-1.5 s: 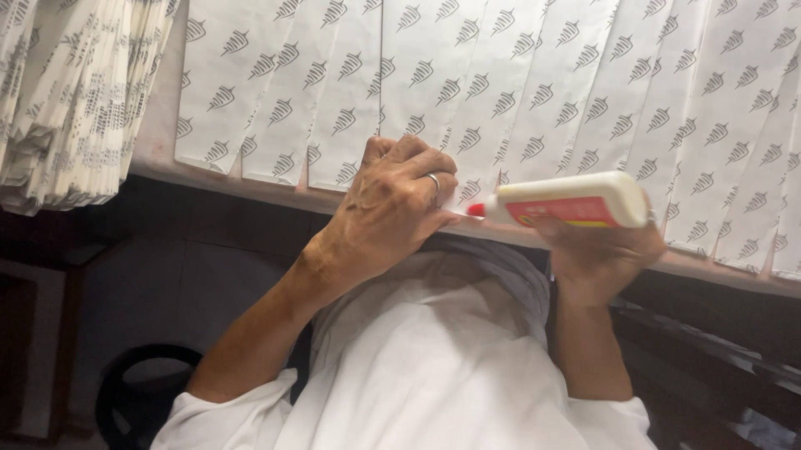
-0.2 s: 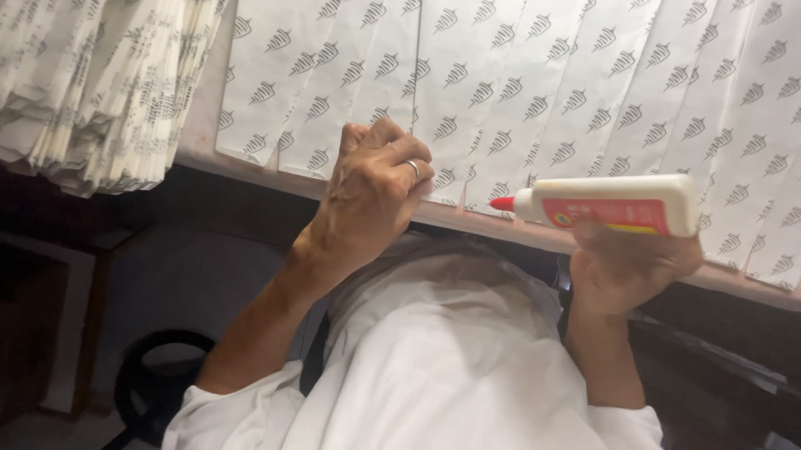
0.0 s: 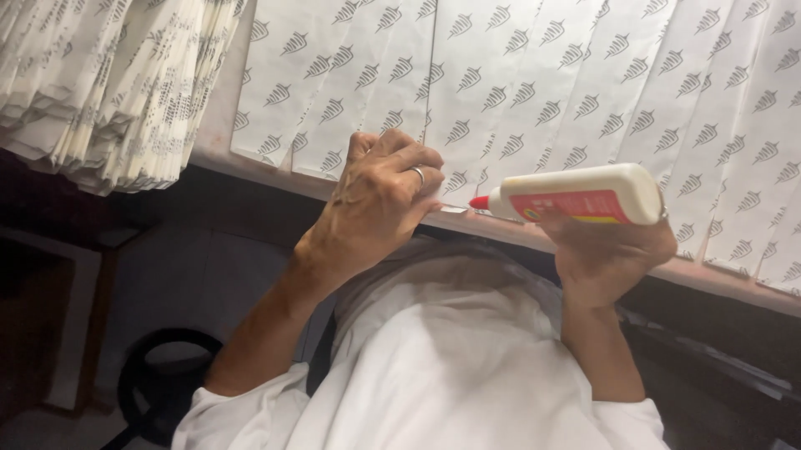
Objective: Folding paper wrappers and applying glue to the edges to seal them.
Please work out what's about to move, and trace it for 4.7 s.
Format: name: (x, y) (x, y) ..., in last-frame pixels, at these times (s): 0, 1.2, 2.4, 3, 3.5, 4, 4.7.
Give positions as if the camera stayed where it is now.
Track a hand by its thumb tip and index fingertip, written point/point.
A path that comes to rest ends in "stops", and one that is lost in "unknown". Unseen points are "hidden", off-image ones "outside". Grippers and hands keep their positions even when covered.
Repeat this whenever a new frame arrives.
white glue bottle with red label: (576, 198) (505, 186) (470, 162) (444, 163) (424, 141) (333, 128) (336, 132)
left hand: (442, 204)/(430, 193) (411, 183)/(425, 195) (373, 193)/(368, 167) (349, 165)/(366, 165) (314, 161)/(302, 150) (304, 185)/(292, 158) (288, 151)/(296, 152)
right hand: (545, 205)/(614, 200) (475, 196)/(528, 189) (452, 175)/(490, 142) (418, 180)/(467, 164) (401, 156)/(436, 135) (314, 158)/(352, 131) (320, 160)/(363, 115)

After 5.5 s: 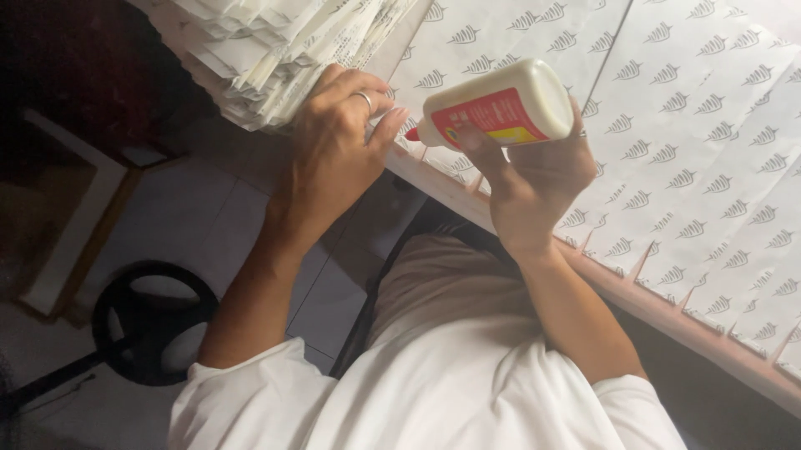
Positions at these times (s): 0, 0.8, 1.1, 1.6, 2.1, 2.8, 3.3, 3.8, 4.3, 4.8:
white glue bottle with red label: (494, 108) (442, 84) (494, 116) (452, 91) (586, 137) outside outside outside outside outside
left hand: (403, 110)/(390, 106) (369, 146)/(378, 133) (381, 133)/(389, 101) (363, 116)/(387, 120) (344, 135)/(381, 112) (487, 97)/(495, 99) (750, 270)/(692, 264) outside outside outside
right hand: (465, 131)/(513, 104) (411, 103)/(455, 74) (465, 135)/(509, 110) (423, 114)/(470, 87) (565, 158)/(586, 157) outside unknown

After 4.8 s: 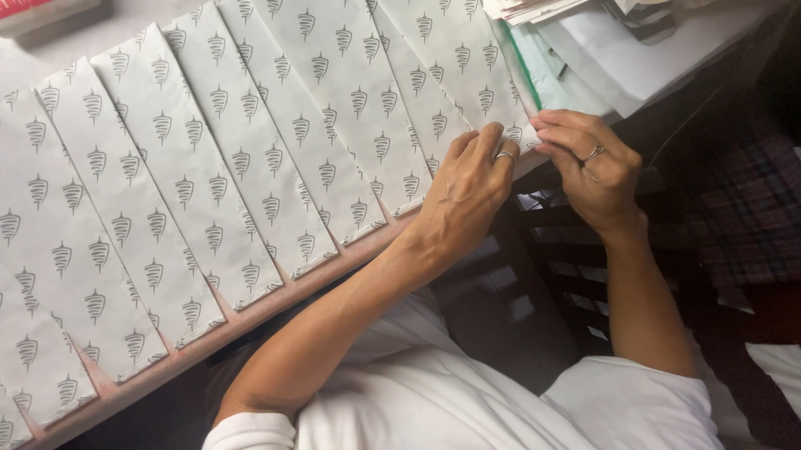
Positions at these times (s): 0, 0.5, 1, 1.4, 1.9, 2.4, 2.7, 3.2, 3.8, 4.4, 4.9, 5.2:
printed white paper wrapper: (463, 53) (466, 56) (471, 64) (476, 64) (471, 65) (469, 77) stops
printed white paper wrapper: (357, 103) (357, 103) (357, 103) (357, 103) (357, 103) (357, 103) (357, 103) (357, 103) (357, 103) (357, 103) (357, 103) (400, 98)
left hand: (501, 179)/(510, 155) (498, 177)/(503, 164) (493, 172)/(497, 167) (485, 167)/(494, 145) (493, 155)/(503, 145) (463, 185)/(474, 167) (421, 205)/(450, 177) (423, 201)/(438, 205) (426, 205)/(444, 198) (420, 199)/(444, 187) (429, 220)/(448, 191) (383, 218)/(378, 231)
right hand: (532, 140)/(535, 131) (532, 139)/(533, 139) (527, 138)/(537, 145) (509, 135)/(533, 119) (536, 125)/(537, 121) (512, 156)/(518, 143) (472, 183)/(472, 170) (473, 176)/(475, 173) (473, 171)/(475, 174) (463, 164)/(475, 156) (478, 158)/(470, 159) (424, 206)/(418, 198)

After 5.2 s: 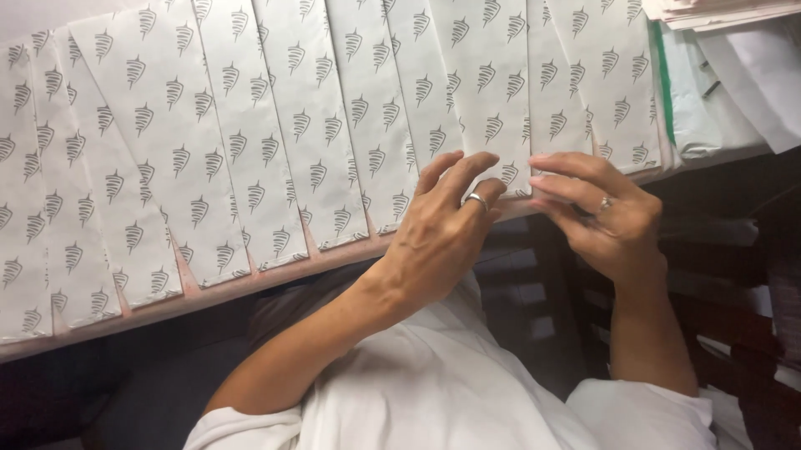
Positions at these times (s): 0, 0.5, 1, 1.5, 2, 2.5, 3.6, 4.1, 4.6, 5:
left hand: (492, 191)/(488, 201) (461, 186)/(480, 203) (466, 207)/(489, 210) (487, 197)/(482, 198) (498, 192)/(495, 191) (462, 206)/(493, 197) (424, 211)/(427, 213) (437, 216)/(433, 220) (427, 215)/(430, 215) (440, 207)/(437, 206)
right hand: (535, 189)/(536, 178) (526, 191)/(530, 184) (533, 196)/(531, 192) (511, 186)/(532, 182) (531, 170)/(532, 172) (520, 174)/(529, 172) (468, 199)/(465, 195) (468, 207)/(476, 207) (457, 202)/(468, 193) (465, 200)/(469, 197)

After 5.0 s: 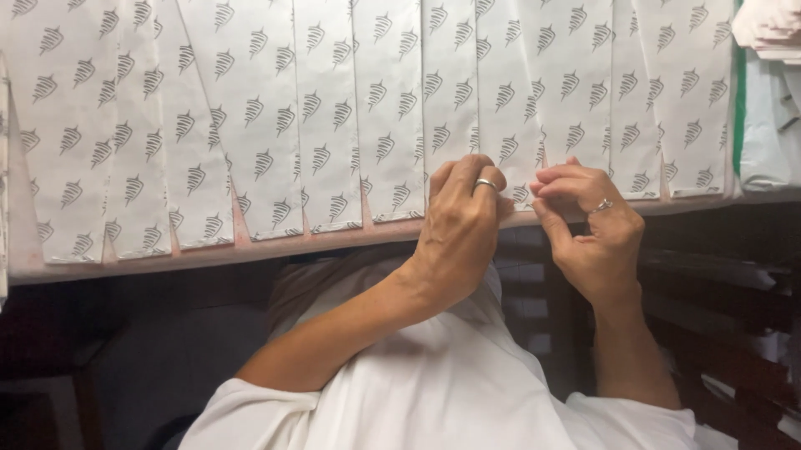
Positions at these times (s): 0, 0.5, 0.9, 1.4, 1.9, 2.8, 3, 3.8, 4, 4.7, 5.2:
printed white paper wrapper: (389, 108) (389, 108) (389, 108) (389, 108) (389, 108) (389, 108) (383, 110) (384, 113) (383, 117) (380, 132) (365, 127)
left hand: (498, 201)/(496, 199) (422, 201)/(430, 198) (428, 205)/(427, 205) (433, 223)/(435, 224) (436, 212)/(430, 214) (407, 236)/(423, 226) (371, 226)/(373, 216) (364, 224)/(366, 227) (365, 226)/(364, 233) (361, 221)/(364, 217) (353, 230)/(369, 218)
right hand: (529, 197)/(536, 194) (466, 211)/(467, 196) (471, 206)/(470, 198) (477, 213)/(469, 215) (464, 210)/(476, 208) (465, 206)/(453, 200) (415, 221)/(407, 209) (416, 220)/(407, 222) (411, 221)/(410, 225) (399, 211)/(396, 202) (403, 210)/(396, 205)

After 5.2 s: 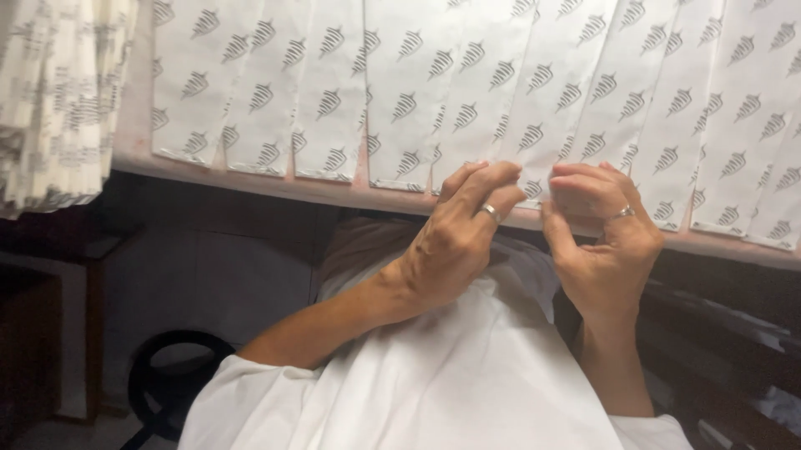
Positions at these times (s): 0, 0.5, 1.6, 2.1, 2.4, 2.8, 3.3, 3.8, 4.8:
printed white paper wrapper: (411, 85) (411, 85) (411, 85) (411, 85) (411, 85) (411, 85) (411, 85) (405, 71) (402, 69)
left hand: (495, 202)/(516, 193) (437, 192)/(442, 180) (433, 193)/(436, 192) (437, 185)/(435, 193) (440, 187)/(432, 194) (462, 184)/(444, 171) (432, 182)/(443, 176) (375, 190)/(379, 176) (365, 177)/(358, 190)
right hand: (552, 195)/(556, 188) (482, 194)/(487, 185) (487, 195)/(485, 202) (483, 185)/(489, 198) (466, 177)/(482, 172) (479, 183)/(479, 180) (457, 182)/(475, 171) (428, 197)/(426, 178) (409, 179)/(412, 193)

